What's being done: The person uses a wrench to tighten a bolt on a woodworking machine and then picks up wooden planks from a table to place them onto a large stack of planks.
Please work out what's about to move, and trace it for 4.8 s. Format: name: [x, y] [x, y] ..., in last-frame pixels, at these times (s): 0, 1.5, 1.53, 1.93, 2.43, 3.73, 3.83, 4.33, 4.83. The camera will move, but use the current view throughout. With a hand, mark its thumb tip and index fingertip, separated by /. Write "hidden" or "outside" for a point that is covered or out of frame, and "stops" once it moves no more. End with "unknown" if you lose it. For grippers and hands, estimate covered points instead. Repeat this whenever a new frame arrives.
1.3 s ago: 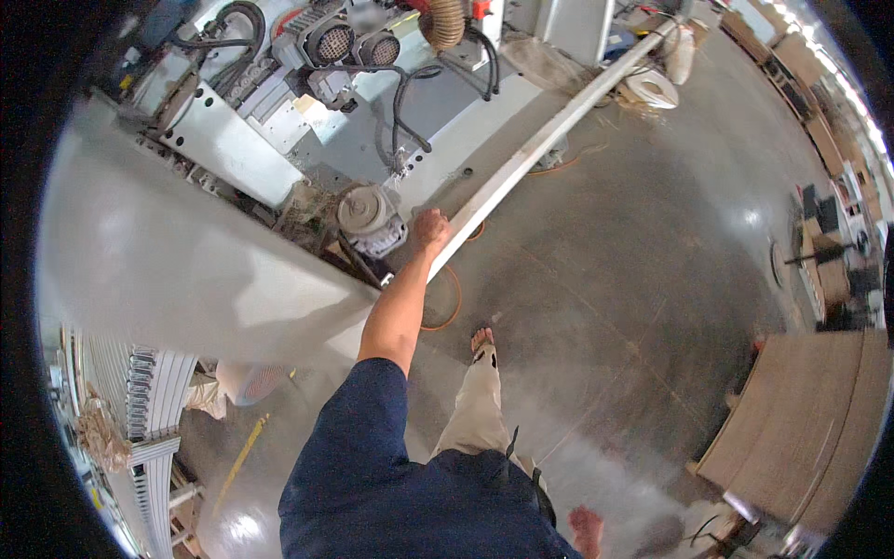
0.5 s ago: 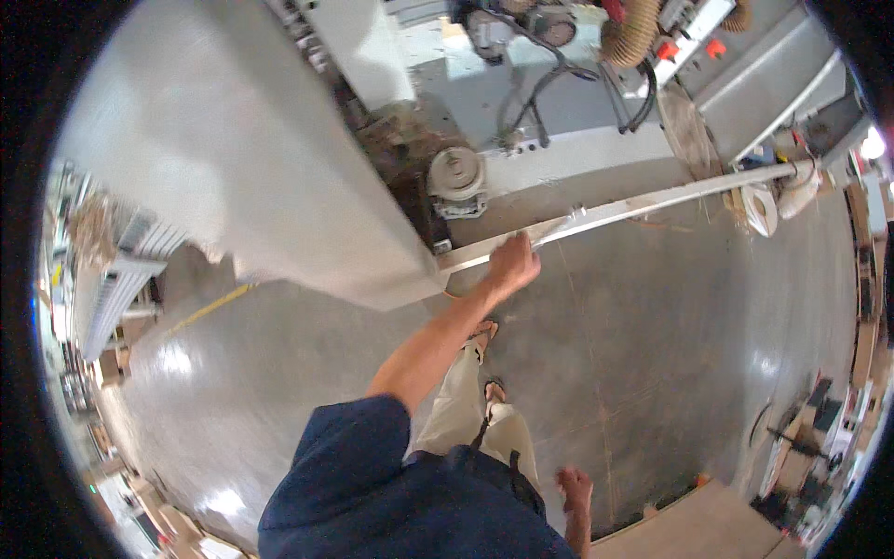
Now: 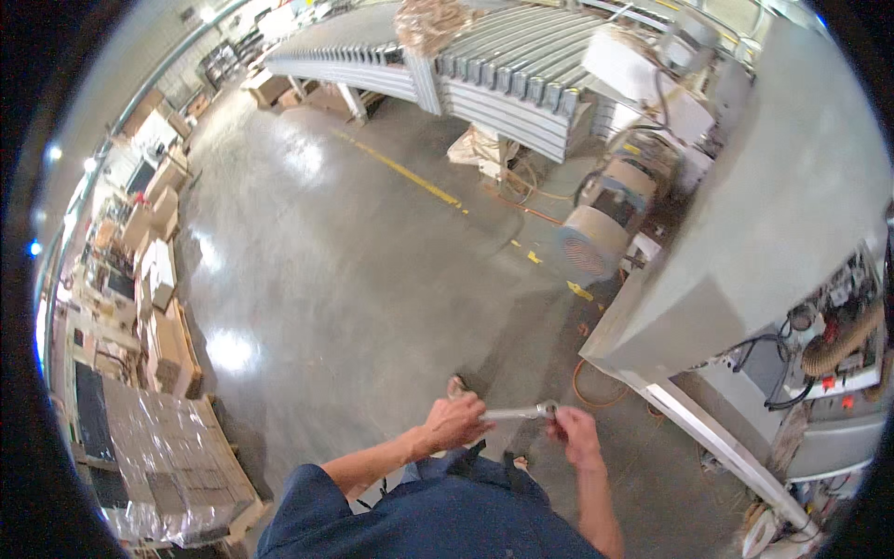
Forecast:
silver ratchet wrench: [511, 414] [268, 142] [267, 140] [266, 114] [240, 109] [221, 106] [220, 106] [218, 97] [209, 98]
left hand: [489, 421]/[477, 412] [259, 150]/[261, 151] [259, 148]/[260, 150] [256, 119]/[256, 124] [234, 113]/[234, 115] [217, 109]/[218, 111] [216, 110]/[217, 112] [216, 102]/[215, 102] [207, 101]/[207, 102]
right hand: [559, 409]/[552, 414] [283, 131]/[287, 134] [282, 128]/[285, 131] [281, 107]/[282, 108] [249, 105]/[251, 105] [225, 103]/[227, 102] [224, 104]/[225, 103] [220, 95]/[221, 96] [214, 98]/[213, 98]

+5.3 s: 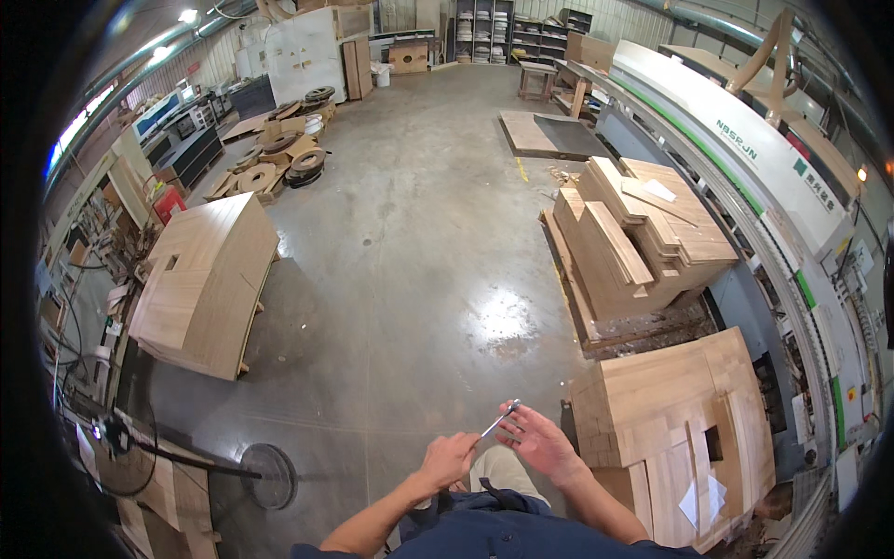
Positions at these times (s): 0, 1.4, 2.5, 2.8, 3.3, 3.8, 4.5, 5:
silver ratchet wrench: [494, 423] [467, 109] [480, 53] [481, 48] [481, 43] [489, 45] [498, 42] [514, 45]
left hand: [475, 450]/[477, 441] [460, 107]/[459, 110] [475, 53]/[476, 54] [476, 49]/[477, 49] [478, 45]/[478, 44] [485, 43]/[485, 43] [495, 40]/[494, 40] [511, 43]/[510, 44]
right hand: [532, 413]/[511, 405] [476, 112]/[477, 111] [485, 52]/[486, 52] [485, 47]/[485, 47] [486, 41]/[486, 41] [492, 47]/[493, 49] [501, 45]/[501, 45] [516, 46]/[517, 46]

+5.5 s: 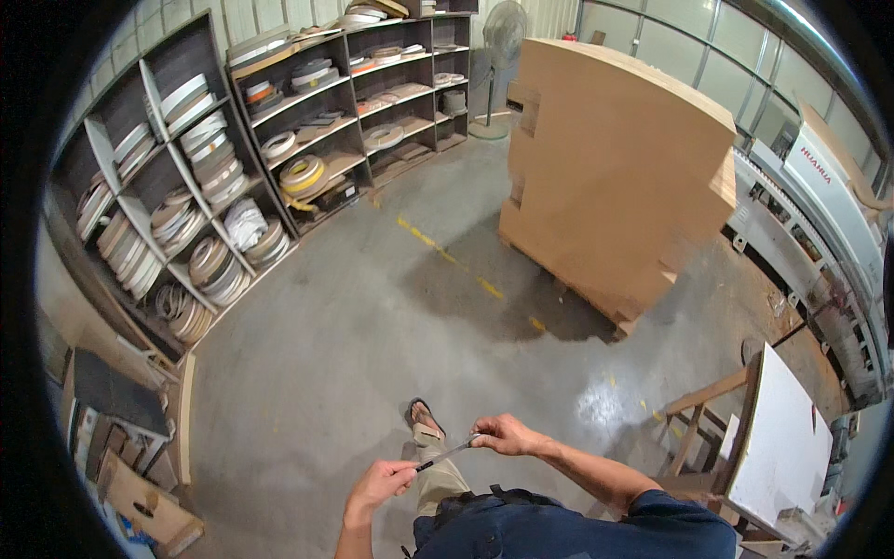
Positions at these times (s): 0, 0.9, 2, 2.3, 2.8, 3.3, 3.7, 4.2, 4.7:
silver ratchet wrench: [444, 456] [427, 168] [520, 94] [528, 91] [561, 81] [589, 77] [606, 75] [624, 80] [650, 88]
left hand: [414, 474]/[422, 471] [416, 158]/[418, 163] [508, 92]/[509, 95] [523, 84]/[523, 86] [558, 76]/[558, 78] [581, 75]/[580, 76] [600, 71]/[600, 73] [624, 74]/[624, 76] [649, 85]/[647, 85]
right hand: [476, 444]/[474, 437] [444, 177]/[443, 176] [530, 93]/[528, 96] [533, 97]/[535, 98] [565, 87]/[567, 88] [596, 78]/[595, 79] [610, 76]/[610, 78] [623, 85]/[624, 86] [652, 90]/[650, 91]

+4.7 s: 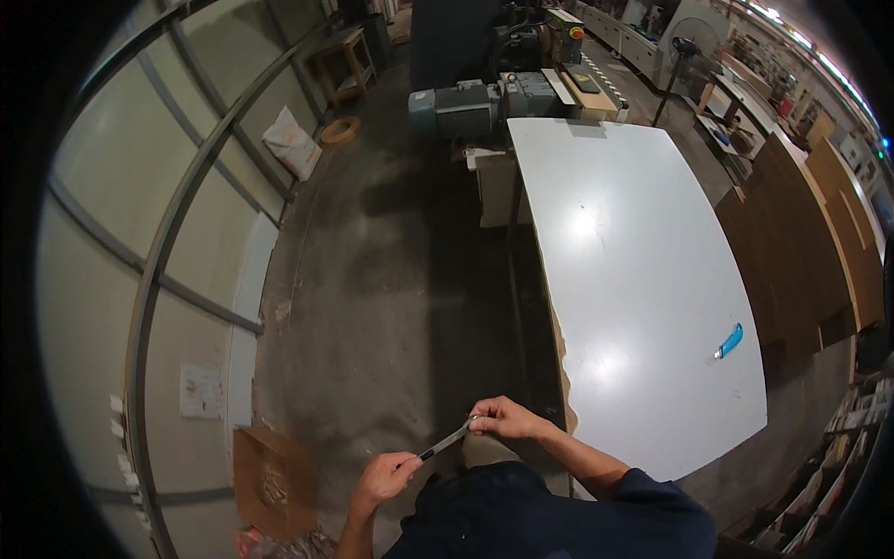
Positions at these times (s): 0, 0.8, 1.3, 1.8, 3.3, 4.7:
silver ratchet wrench: [447, 442] [447, 186] [486, 101] [497, 107] [474, 109] [500, 5]
short wooden plank: [592, 95] [592, 95] [592, 95] [592, 95] [610, 123] [612, 214]
left hand: [418, 459]/[413, 470] [426, 199]/[433, 207] [484, 112]/[490, 112] [504, 121]/[502, 119] [460, 106]/[465, 107] [488, 9]/[490, 7]
right hand: [469, 425]/[473, 429] [486, 166]/[490, 166] [515, 149]/[517, 152] [530, 127]/[531, 131] [625, 142]/[623, 148] [602, 265]/[597, 269]

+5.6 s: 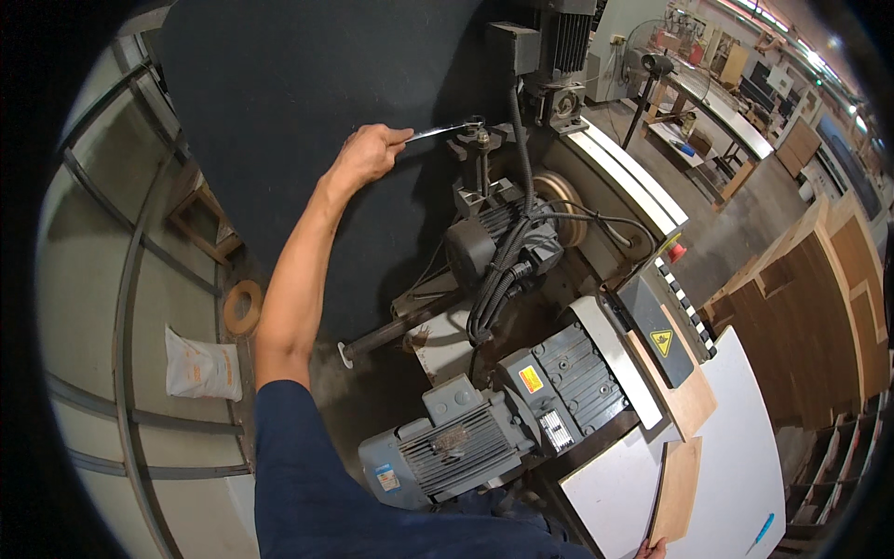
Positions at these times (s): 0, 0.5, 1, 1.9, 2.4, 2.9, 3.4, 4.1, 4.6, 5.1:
silver ratchet wrench: [439, 131] [441, 149] [447, 152] [465, 354] hidden hidden hidden hidden hidden hidden
short wooden plank: [677, 491] [676, 489] [675, 487] [676, 495] [674, 496] [678, 518] outside outside hidden hidden
left hand: [397, 144]/[406, 133] [418, 170]/[418, 161] [435, 178]/[426, 176] [449, 361]/[453, 356] [487, 357]/[490, 359] [553, 451]/[555, 435] [671, 554]/[665, 543] outside outside unknown
right hand: [660, 531]/[664, 528] [660, 531]/[663, 528] [657, 529]/[661, 526] [665, 544]/[662, 541] [657, 549]/[655, 545] [668, 554]/[666, 550] outside outside unknown

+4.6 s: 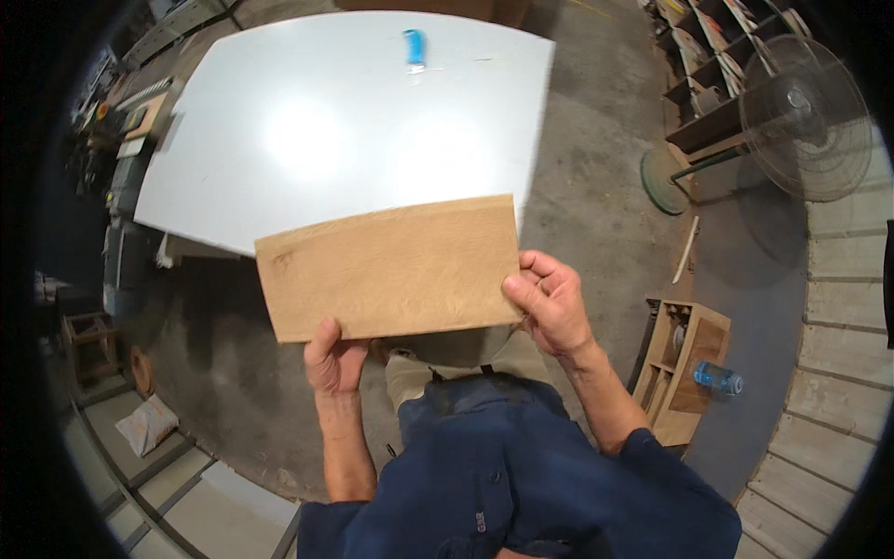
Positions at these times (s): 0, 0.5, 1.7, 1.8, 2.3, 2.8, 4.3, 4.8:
short wooden plank: [391, 271] [644, 211] outside outside outside outside outside [251, 48]
left hand: [329, 323]/[329, 286] [579, 254]/[543, 210] outside outside outside outside [255, 4]/[254, 11] [262, 62]/[258, 71]
right hand: [510, 275]/[499, 261] [723, 197]/[711, 198] outside outside outside outside outside [241, 32]/[236, 39]

